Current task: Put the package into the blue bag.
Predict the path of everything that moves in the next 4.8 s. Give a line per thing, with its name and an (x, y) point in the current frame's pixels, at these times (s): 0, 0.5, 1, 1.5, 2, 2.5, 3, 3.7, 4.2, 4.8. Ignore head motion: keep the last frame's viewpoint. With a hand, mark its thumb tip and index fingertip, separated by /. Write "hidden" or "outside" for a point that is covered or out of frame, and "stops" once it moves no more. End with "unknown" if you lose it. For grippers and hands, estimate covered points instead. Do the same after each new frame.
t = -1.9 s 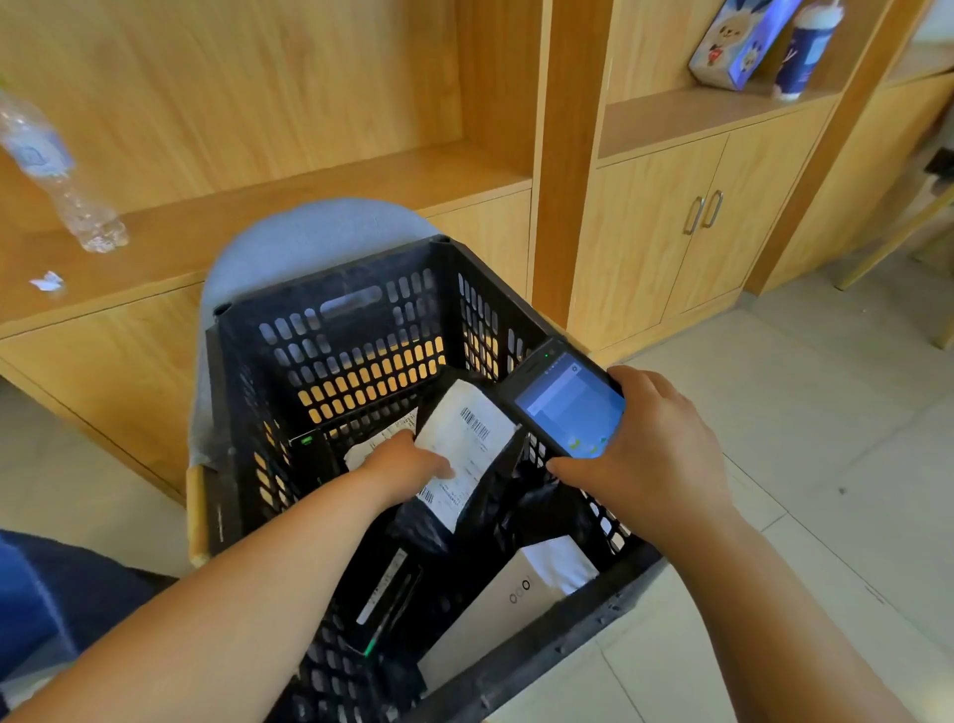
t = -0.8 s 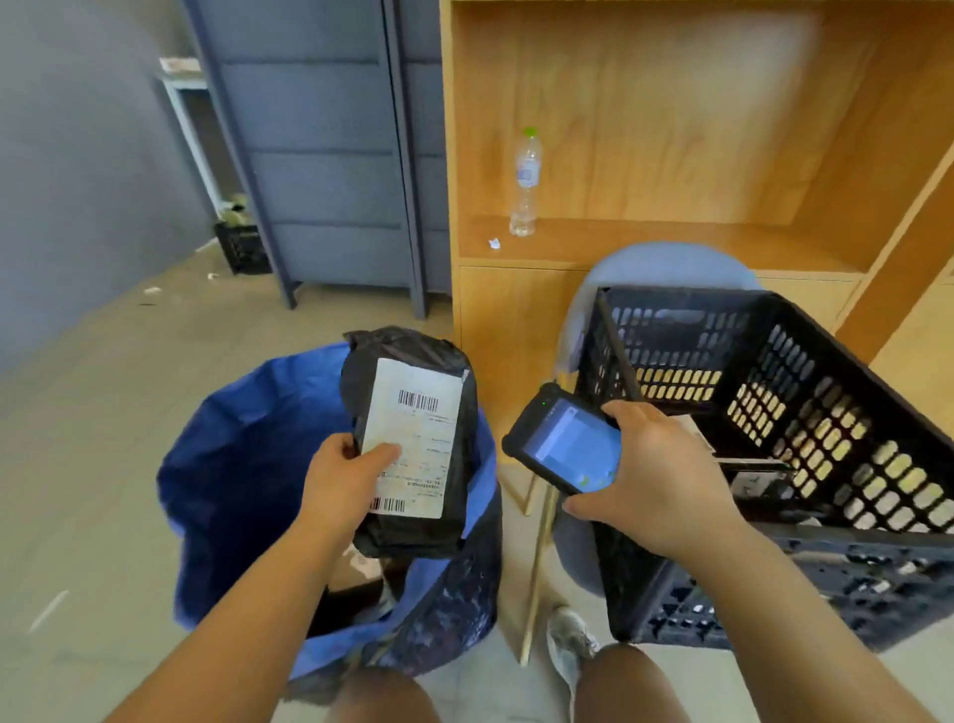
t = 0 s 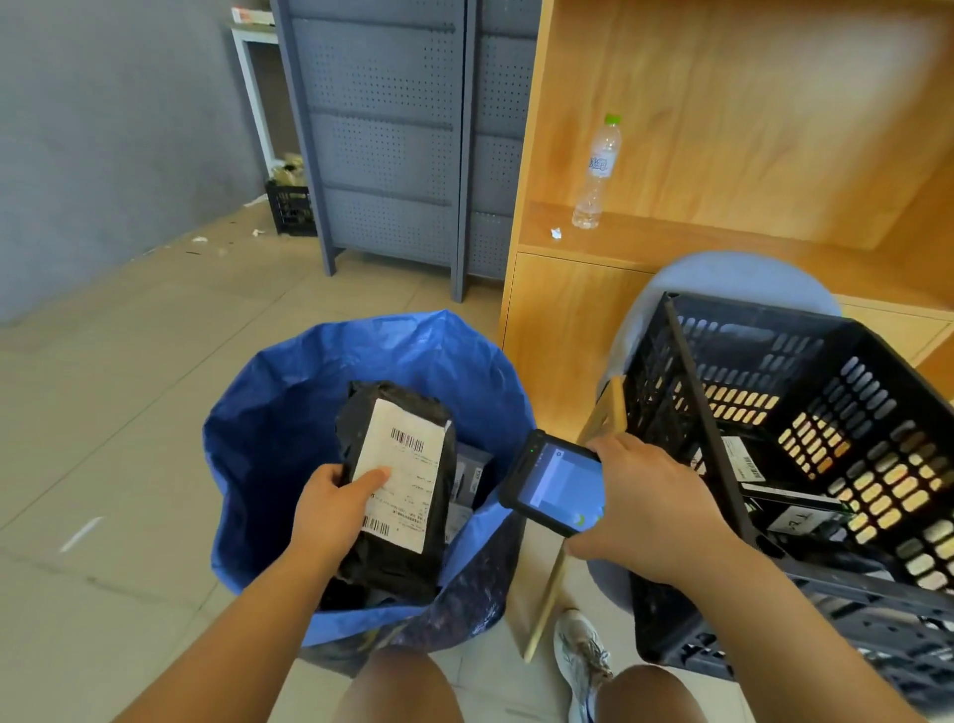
handheld barcode scanner: (558, 484) (495, 448) (494, 446) (519, 433) (767, 451) outside outside outside outside outside
black plastic mailer with white label: (398, 489) (340, 498) (419, 537) (375, 580) hidden hidden hidden hidden hidden hidden
white box with barcode label: (907, 584) (907, 584) (907, 584) (907, 584) (907, 584) (907, 584) (897, 602) (847, 536) (832, 548) (883, 394)
left hand: (383, 468)/(365, 474) (334, 494)/(315, 494) (393, 565)/(390, 555) (399, 538)/(387, 536) (556, 478)/(538, 481) (877, 507)/(850, 490) (886, 602)/(913, 601) (841, 519)/(806, 467) (812, 564)/(783, 506) (830, 395)/(804, 370)
right hand: (558, 539)/(579, 461) (496, 482)/(510, 429) (493, 474)/(506, 430) (520, 474)/(535, 423) (751, 512)/(790, 426) outside outside outside outside outside

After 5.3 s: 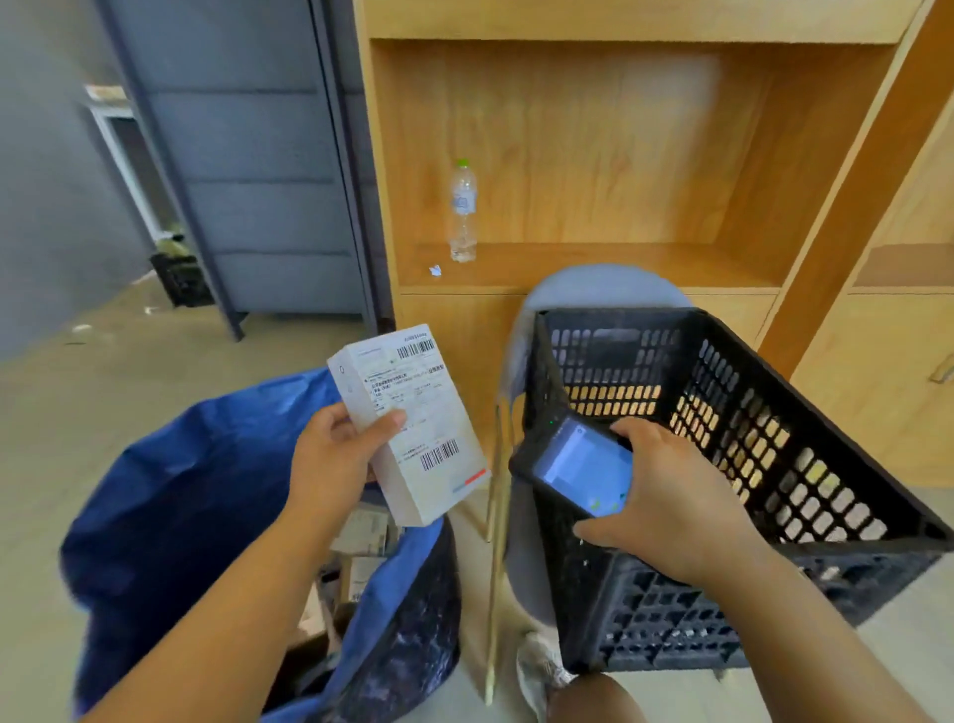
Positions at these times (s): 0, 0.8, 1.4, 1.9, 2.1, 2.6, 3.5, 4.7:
handheld barcode scanner: (578, 465) (441, 527) (357, 496) (356, 461) (361, 464) (380, 443) (795, 462) (819, 443)
white box with barcode label: (410, 425) (270, 494) (233, 584) (284, 532) (287, 545) (250, 521) (377, 532) hidden
slim black box with white label: (634, 523) (634, 523) (634, 523) (634, 523) (634, 523) (634, 523) (634, 523) (683, 454)
left hand: (399, 417)/(379, 407) (278, 481)/(250, 472) (244, 567)/(222, 579) (280, 525)/(249, 543) (286, 539)/(269, 556) (282, 528)/(275, 534) (620, 442)/(606, 439) (694, 457)/(681, 434)
right hand: (568, 524)/(604, 419) (450, 579)/(461, 494) (364, 529)/(373, 477) (352, 488)/(362, 442) (356, 491)/(365, 441) (378, 479)/(394, 423) (775, 510)/(829, 434) (793, 474)/(848, 428)

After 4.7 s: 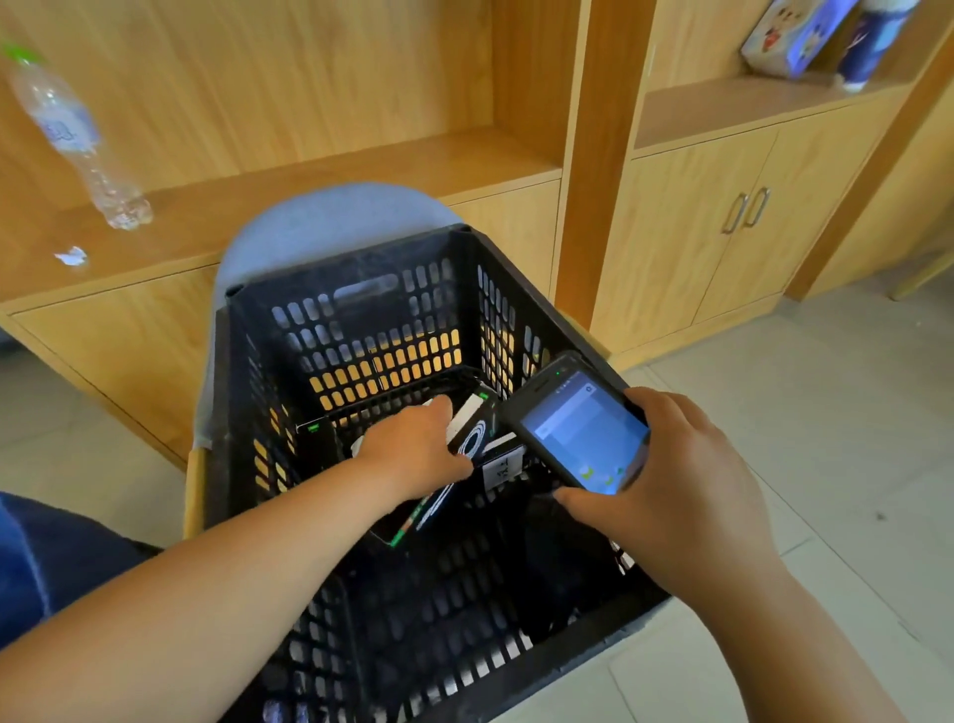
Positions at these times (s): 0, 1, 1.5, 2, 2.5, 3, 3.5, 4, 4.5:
handheld barcode scanner: (581, 428) (570, 427) (572, 417) (434, 440) outside outside outside outside outside
slim black box with white label: (443, 465) (459, 497) (458, 477) (196, 391) outside outside outside outside outside
left hand: (467, 455)/(448, 424) (441, 511)/(441, 465) (452, 461)/(442, 425) (177, 394)/(154, 356) outside outside outside outside outside
right hand: (551, 493)/(616, 387) (544, 482)/(601, 389) (550, 472)/(608, 387) (404, 546)/(499, 370) outside outside outside outside outside

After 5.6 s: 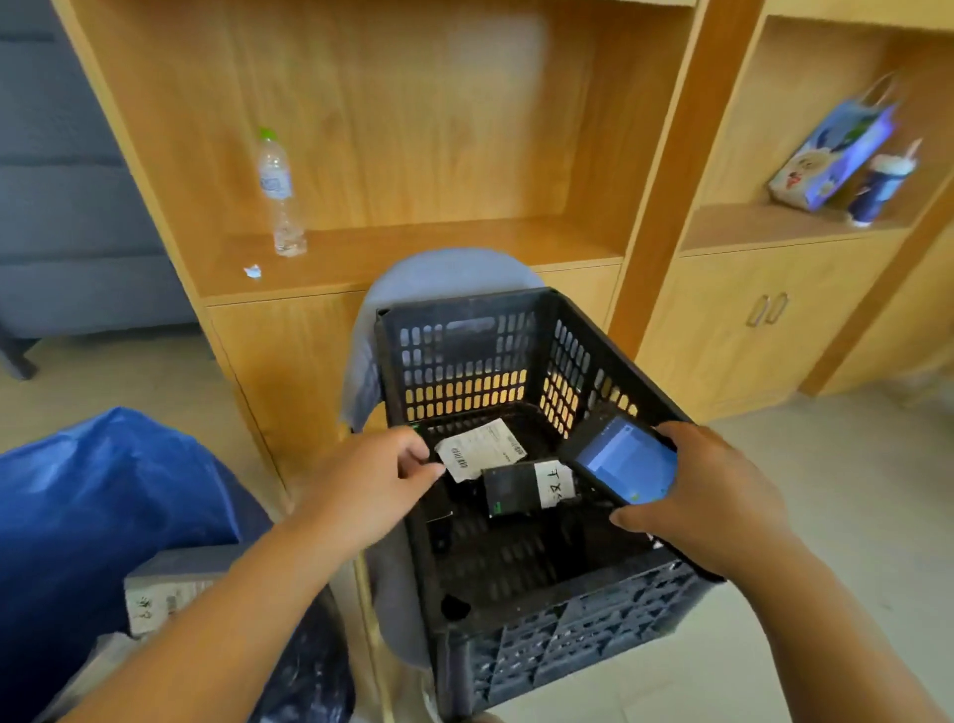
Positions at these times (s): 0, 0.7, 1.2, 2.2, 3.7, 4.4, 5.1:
handheld barcode scanner: (623, 458) (633, 404) (628, 413) (633, 409) (63, 714) (98, 663) (164, 570)
slim black box with handwritten sticker: (529, 486) (550, 480) (545, 464) (534, 448) outside outside (112, 661)
left hand: (445, 460)/(436, 457) (519, 492)/(513, 454) (504, 484)/(521, 449) (536, 438)/(517, 422) outside outside (95, 668)/(87, 684)
right hand: (605, 513)/(649, 436) (624, 441)/(660, 391) (625, 469)/(664, 417) (625, 438)/(663, 392) outside/(108, 631) (104, 722)/(138, 627) (149, 615)/(175, 527)

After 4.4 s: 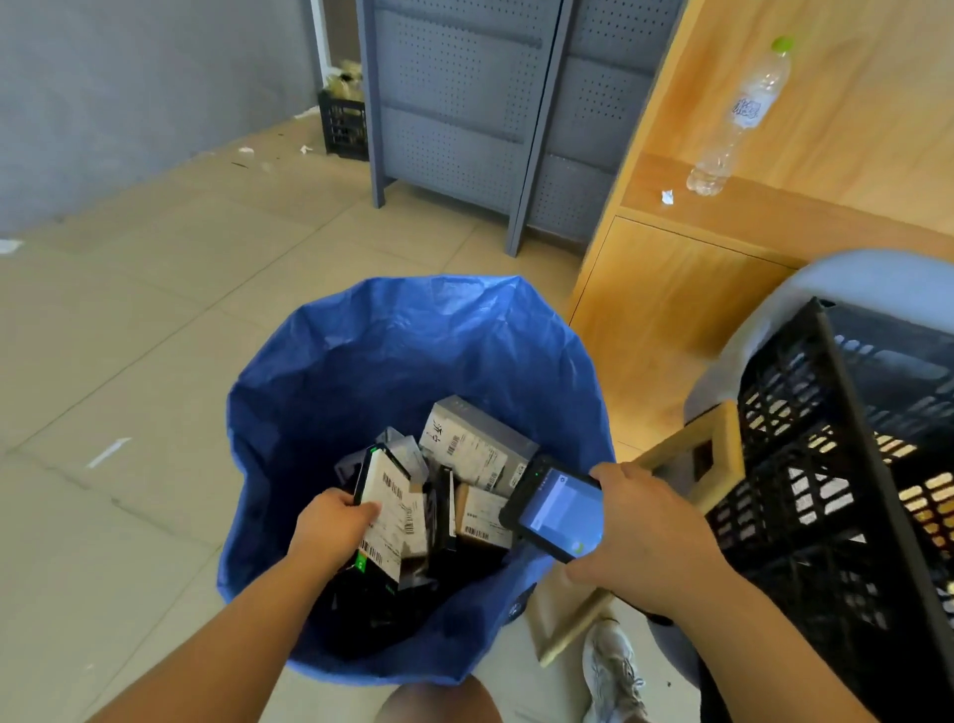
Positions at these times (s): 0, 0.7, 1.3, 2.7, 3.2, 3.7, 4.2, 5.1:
handheld barcode scanner: (558, 510) (550, 444) (652, 452) outside outside outside outside outside
slim black box with handwritten sticker: (383, 511) (426, 467) stops
wide black box with green stripe: hidden hidden hidden (857, 485) (856, 493) (911, 548) outside outside
left hand: (374, 504)/(365, 513) (420, 463)/(408, 468) (458, 479)/(445, 474) (837, 562)/(791, 501) (821, 553)/(812, 507) (923, 477)/(858, 461) outside outside
right hand: (560, 565)/(590, 502) (538, 476)/(560, 411) (652, 509)/(682, 445) outside outside outside outside outside

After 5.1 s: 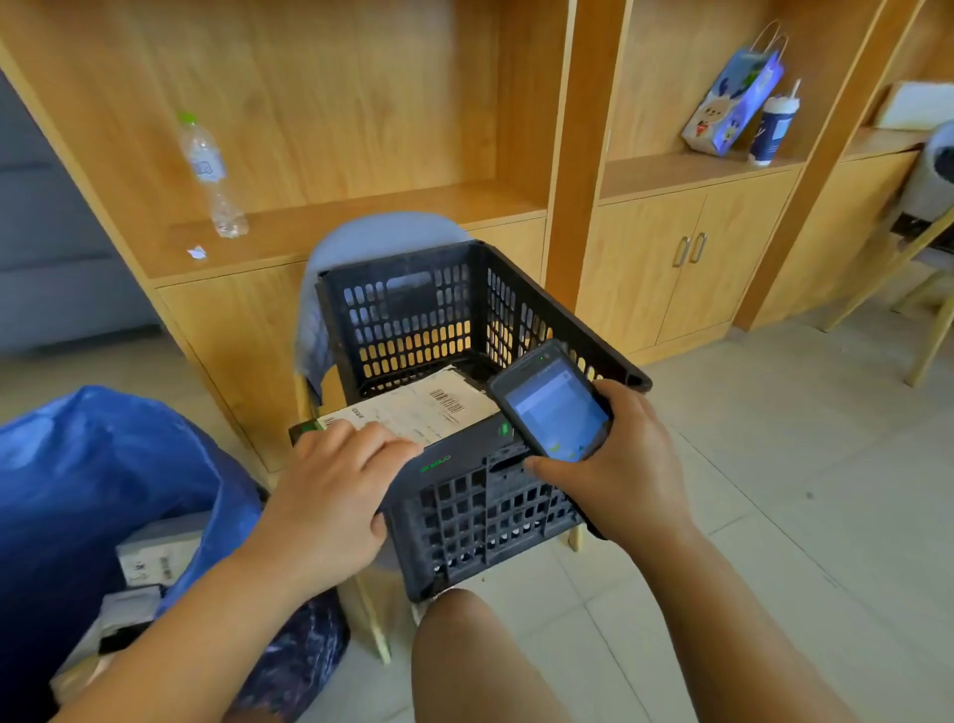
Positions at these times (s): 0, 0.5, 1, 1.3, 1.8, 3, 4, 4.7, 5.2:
handheld barcode scanner: (552, 405) (526, 419) (484, 402) (389, 401) (194, 494) (135, 535) (138, 476) (468, 326) (545, 299)
wide black box with green stripe: (414, 425) (407, 444) (355, 456) (213, 440) (50, 530) (41, 662) (54, 640) (54, 640) hidden
left hand: (367, 542)/(413, 451) (407, 446)/(389, 404) (356, 443)/(337, 453) (172, 471)/(174, 463) (21, 593)/outside (0, 678)/outside (66, 618)/(53, 627) (314, 384)/(314, 384) (462, 375)/(452, 370)
right hand: (525, 457)/(587, 376) (497, 472)/(559, 389) (463, 462)/(517, 367) (368, 467)/(423, 361) (196, 558)/(226, 444) (130, 570)/(146, 503) (144, 518)/(156, 446) (442, 371)/(503, 298) (529, 334)/(571, 283)

